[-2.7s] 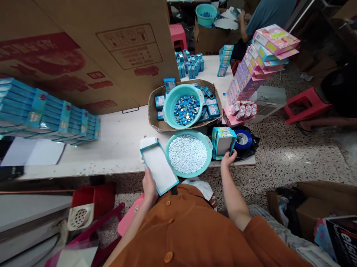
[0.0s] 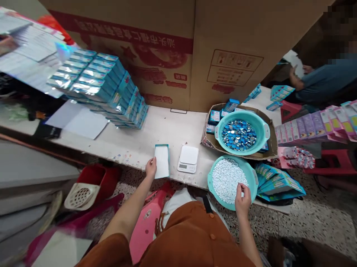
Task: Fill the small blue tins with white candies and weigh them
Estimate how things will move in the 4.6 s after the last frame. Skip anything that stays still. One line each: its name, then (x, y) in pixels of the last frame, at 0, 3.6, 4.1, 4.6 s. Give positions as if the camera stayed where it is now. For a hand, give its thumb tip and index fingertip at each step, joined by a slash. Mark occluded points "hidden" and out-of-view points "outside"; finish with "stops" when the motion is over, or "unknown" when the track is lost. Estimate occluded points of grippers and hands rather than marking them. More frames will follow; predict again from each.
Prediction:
teal basin of blue and silver lids: (242, 133) hidden hidden outside
open cardboard box of blue tins: (239, 131) (228, 126) (225, 123) (222, 122)
left hand: (155, 158)/(155, 159) (200, 110)/(199, 112) (196, 107)/(195, 105) (194, 114)/(193, 112)

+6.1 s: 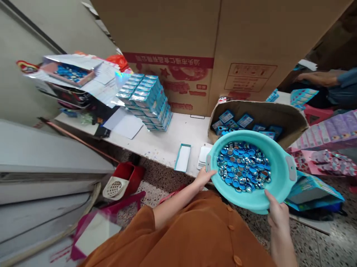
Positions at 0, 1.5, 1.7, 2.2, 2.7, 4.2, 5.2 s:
teal basin of blue and silver lids: (250, 170) (143, 148) stops
small blue tin: (242, 183) (242, 183) (242, 183) (244, 183) (244, 183) (252, 188) (259, 188)
handful of white candies: hidden hidden hidden hidden hidden (273, 185) (281, 184)
right hand: (264, 189)/(269, 188) (250, 201)/(252, 199) (250, 194)/(253, 192) (262, 204)/(263, 197) (257, 186)/(257, 182) (278, 178)/(276, 180) (289, 176)/(282, 179)

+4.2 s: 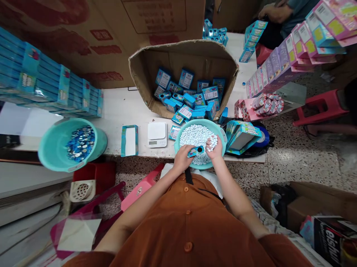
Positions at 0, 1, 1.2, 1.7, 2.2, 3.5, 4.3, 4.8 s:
small blue tin: (196, 151) (202, 149) (204, 147) (205, 147) (206, 145) (206, 142) (203, 142) (198, 143)
left hand: (195, 155)/(196, 147) (202, 152)/(205, 144) (203, 152)/(205, 144) (205, 150)/(207, 142) (207, 150)/(207, 141) (208, 148)/(208, 139) (203, 145)/(204, 137) (198, 146)/(198, 138)
right hand: (216, 135)/(213, 138) (220, 131)/(215, 136) (221, 130)/(218, 134) (222, 130)/(218, 135) (222, 130)/(216, 135) (225, 130)/(213, 133) (216, 134)/(212, 134) (215, 137)/(212, 136)

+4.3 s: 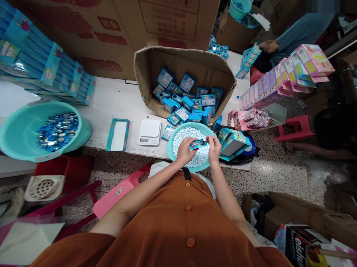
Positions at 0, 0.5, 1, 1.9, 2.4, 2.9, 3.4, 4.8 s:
small blue tin: (197, 145) (192, 145) (183, 147) (193, 152) (192, 151) (193, 151) (197, 149) (195, 147)
left hand: (197, 148)/(199, 140) (193, 148)/(193, 141) (184, 150)/(183, 143) (189, 155)/(194, 146) (191, 153)/(194, 145) (192, 154)/(196, 146) (197, 154)/(198, 146) (196, 152)/(195, 143)
right hand: (211, 138)/(207, 138) (209, 141)/(205, 140) (190, 152)/(191, 153) (210, 136)/(205, 138) (209, 135)/(201, 141) (212, 136)/(203, 142) (213, 135)/(203, 139) (204, 142)/(203, 139)

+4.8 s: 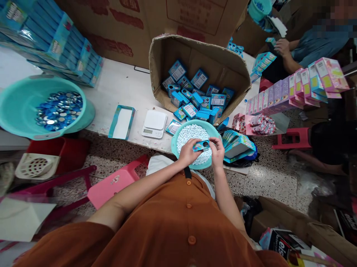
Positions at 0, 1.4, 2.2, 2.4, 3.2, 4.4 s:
small blue tin: (201, 145) (191, 148) (198, 151) (198, 152) (200, 150) (179, 142)
handful of white candies: hidden (210, 144) (209, 149) (208, 151) hidden hidden
left hand: (203, 151)/(202, 141) (190, 152)/(193, 144) (195, 155)/(201, 147) (197, 155)/(201, 147) (200, 156)/(203, 147) (179, 145)/(179, 137)
right hand: (212, 142)/(211, 139) (215, 137)/(210, 139) (217, 139)/(211, 145) (218, 139)/(212, 146) (225, 141)/(213, 143) (224, 142)/(215, 142)

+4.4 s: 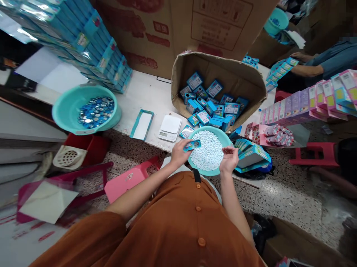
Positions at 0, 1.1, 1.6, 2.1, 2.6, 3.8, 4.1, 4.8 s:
small blue tin: (192, 145) (167, 119) (168, 119) (169, 120) (160, 116) (160, 120) (161, 118) (163, 120)
left hand: (192, 149)/(193, 141) (164, 124)/(164, 112) (149, 134)/(148, 126) (163, 124)/(166, 116) (156, 117)/(157, 111) (157, 121)/(158, 116) (158, 120)/(159, 114) (159, 121)/(161, 115)
right hand: (237, 149)/(228, 149) (210, 157)/(205, 159) (169, 140)/(170, 138) (165, 145)/(170, 137) (168, 143)/(170, 137) (166, 141)/(168, 136) (179, 145)/(179, 140) (193, 162)/(194, 158)

